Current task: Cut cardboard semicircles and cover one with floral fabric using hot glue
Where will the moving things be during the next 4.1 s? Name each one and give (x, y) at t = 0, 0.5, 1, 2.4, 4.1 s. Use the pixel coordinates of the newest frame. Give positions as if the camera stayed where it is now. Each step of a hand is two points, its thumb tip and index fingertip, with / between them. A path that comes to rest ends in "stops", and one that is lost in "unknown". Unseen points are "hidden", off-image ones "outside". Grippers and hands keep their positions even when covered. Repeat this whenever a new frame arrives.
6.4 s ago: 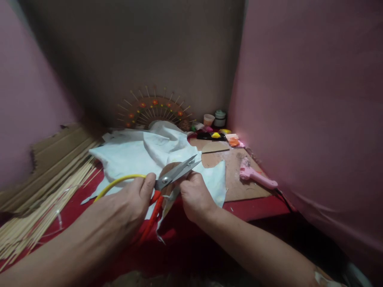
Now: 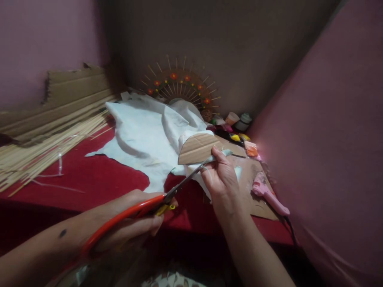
scissors with red and yellow handles: hidden hidden (168, 235) (133, 150) (133, 150)
cardboard semicircle: (199, 148) (201, 148) (217, 134) (209, 137) (196, 181)
large pale fabric sheet: (156, 140) (156, 140) (160, 143) (153, 123) (150, 127)
right hand: (210, 147)/(210, 138) (212, 147)/(216, 136) (229, 135)/(230, 120) (223, 136)/(227, 126) unknown

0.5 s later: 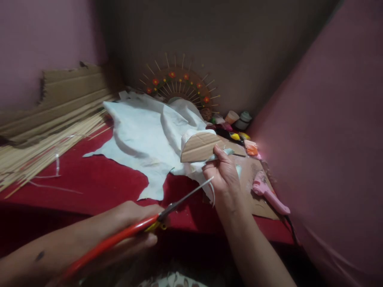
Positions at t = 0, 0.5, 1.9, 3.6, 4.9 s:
scissors with red and yellow handles: hidden (167, 237) (131, 150) stops
cardboard semicircle: (200, 147) (216, 133) (208, 136) (195, 181) (202, 184)
large pale fabric sheet: (154, 140) (159, 143) (150, 122) (147, 126) (159, 134)
right hand: (212, 146)/(215, 135) (228, 134)/(229, 119) (223, 135)/(226, 124) unknown

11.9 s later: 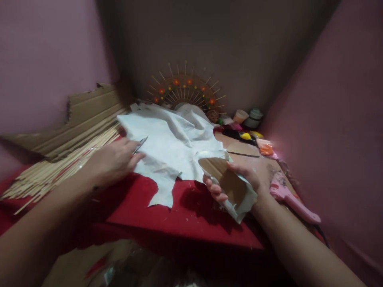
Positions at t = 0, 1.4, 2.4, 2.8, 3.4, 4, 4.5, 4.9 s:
scissors with red and yellow handles: (133, 150) (123, 158) stops
cardboard semicircle: (226, 180) (221, 189) (207, 198) (201, 201) (199, 195) (207, 169) (210, 160) (211, 160)
small cut piece of pale floral fabric: (238, 203) (233, 205) (213, 223) (205, 225) (203, 219) (205, 194) (208, 186) (208, 186)
left hand: (146, 156)/(143, 152) (214, 182)/(218, 177) (201, 187)/(211, 180) (198, 188)/(213, 184) (199, 172)/(207, 159) (202, 166)/(203, 165) (209, 176)/(207, 168) (207, 177)/(208, 163)
right hand: (228, 166)/(206, 170) (217, 172)/(199, 183) (211, 175)/(195, 184) (199, 190)/(192, 190) (197, 182)/(194, 186) (210, 159)/(204, 161) (215, 155)/(206, 151) (215, 156)/(205, 153)

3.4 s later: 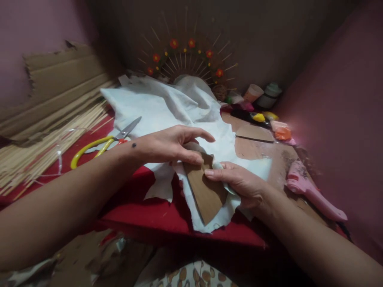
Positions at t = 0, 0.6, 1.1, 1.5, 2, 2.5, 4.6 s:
cardboard semicircle: (205, 190) (215, 157) (219, 146) (220, 146) (217, 151) (216, 156) hidden
small cut piece of pale floral fabric: (211, 219) (212, 188) (216, 177) (216, 178) (213, 181) (211, 184) hidden
left hand: (205, 161)/(214, 144) (210, 154)/(209, 152) (217, 166)/(214, 156) (215, 167)/(215, 149) (212, 167)/(211, 141) (210, 170)/(212, 145) unknown
right hand: (203, 175)/(198, 178) (219, 146)/(210, 148) (226, 140)/(214, 135) (226, 141)/(213, 137) (224, 145)/(216, 139) (220, 150)/(215, 141) unknown

